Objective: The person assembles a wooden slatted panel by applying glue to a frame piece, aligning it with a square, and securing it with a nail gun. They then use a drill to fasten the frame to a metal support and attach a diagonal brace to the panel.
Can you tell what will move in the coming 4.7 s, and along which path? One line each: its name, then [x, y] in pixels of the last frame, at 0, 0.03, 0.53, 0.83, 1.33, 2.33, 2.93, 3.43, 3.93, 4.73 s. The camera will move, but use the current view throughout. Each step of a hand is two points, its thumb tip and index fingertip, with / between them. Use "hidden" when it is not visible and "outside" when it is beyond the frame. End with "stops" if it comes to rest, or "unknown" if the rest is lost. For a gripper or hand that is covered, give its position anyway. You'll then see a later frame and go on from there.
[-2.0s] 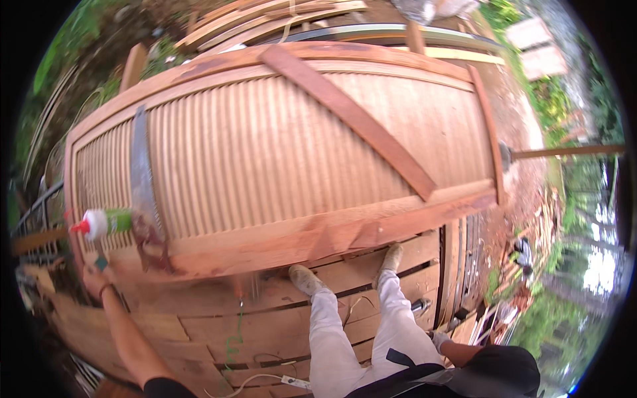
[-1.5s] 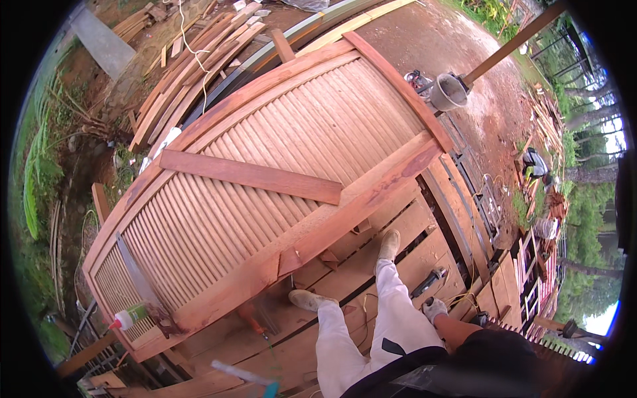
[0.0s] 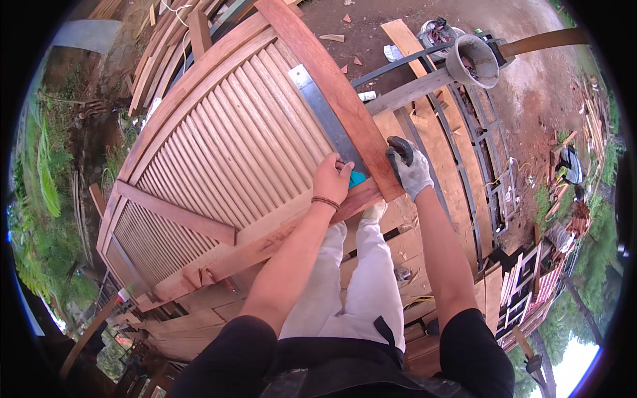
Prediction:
steel try square with teal handle: [327, 121] [329, 122] [332, 124] [337, 123] [339, 122] [339, 121] [287, 149] [286, 140] stops
left hand: [351, 165]/[342, 165] [352, 165]/[343, 165] [351, 162]/[343, 165] [355, 162]/[347, 166] [356, 161]/[348, 166] [357, 160]/[349, 166] [305, 181]/[298, 184] unknown
right hand: [393, 152]/[395, 141] [391, 153]/[392, 142] [389, 158]/[388, 139] [394, 157]/[390, 138] [392, 155]/[390, 135] [392, 154]/[391, 135] [384, 158]/[386, 138] [373, 164]/[378, 146] [373, 164]/[379, 145] [410, 225]/[399, 218]

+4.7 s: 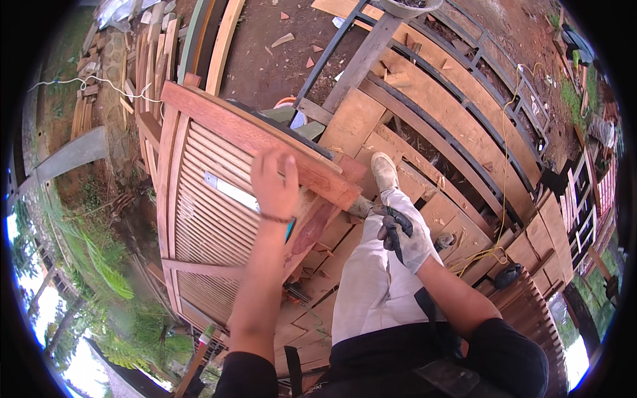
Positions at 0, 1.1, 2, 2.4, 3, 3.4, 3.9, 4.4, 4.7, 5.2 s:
dark green pencil: hidden [355, 193] hidden hidden [380, 178] [400, 193] [367, 113] [203, 79] [206, 75] hidden
left hand: [293, 161]/[286, 156] [283, 139]/[281, 140] [301, 122]/[299, 125] [302, 123]/[299, 127] [290, 131]/[287, 132] [290, 137]/[286, 136] [299, 134]/[293, 135] [303, 141]/[298, 141] [309, 139]/[304, 139] [325, 130]/[319, 125]
right hand: [391, 222]/[380, 217] [364, 192]/[351, 190] [400, 160]/[392, 152] [398, 160]/[387, 153] [394, 168]/[384, 165] [411, 175]/[400, 177] [383, 121]/[368, 110] [212, 73]/[210, 74] [205, 78]/[201, 83] [215, 61]/[209, 65]

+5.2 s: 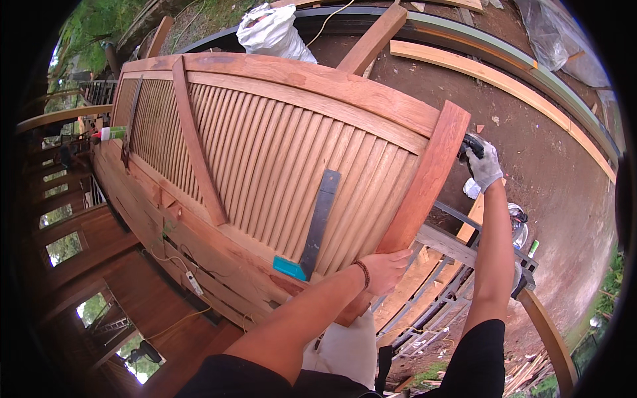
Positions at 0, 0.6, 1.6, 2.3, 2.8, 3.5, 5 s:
reddish wooden frame plank with square ends: [417, 207] [417, 207] [417, 207] [417, 207] [417, 207] [417, 207] [367, 203]
dark green pencil: hidden hidden hidden [484, 119] [423, 279] hidden hidden
left hand: [391, 288]/[394, 276] [394, 287]/[395, 276] [393, 288]/[392, 276] [390, 282]/[390, 274] [401, 278]/[407, 265] [297, 316]/[300, 314] [355, 228]/[356, 219]
right hand: [466, 148]/[463, 137] [469, 149]/[467, 137] [467, 149]/[468, 136] [490, 140]/[493, 133] [420, 293]/[419, 281] outside [324, 308]/[331, 300]

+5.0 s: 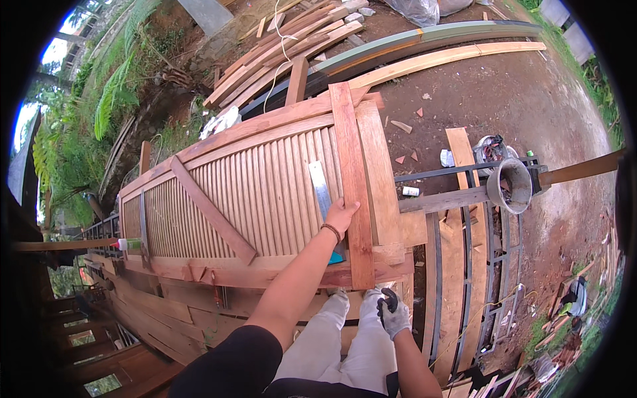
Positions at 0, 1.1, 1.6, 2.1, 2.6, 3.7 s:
reddish wooden frame plank with square ends: [354, 182] [362, 182] [357, 176] [356, 168] stops
dark green pencil: hidden hidden hidden hidden [458, 82] [376, 134]
left hand: [358, 204]/[356, 201] [368, 168]/[339, 149] [365, 177]/[337, 155] [363, 169]/[334, 150] [365, 171]/[335, 152] [369, 175]/[337, 161]
right hand: [383, 302]/[385, 291] [365, 252]/[381, 234] [387, 220]/[392, 203] [532, 180]/[493, 107] [455, 95]/[451, 80] [389, 143]/[373, 129]

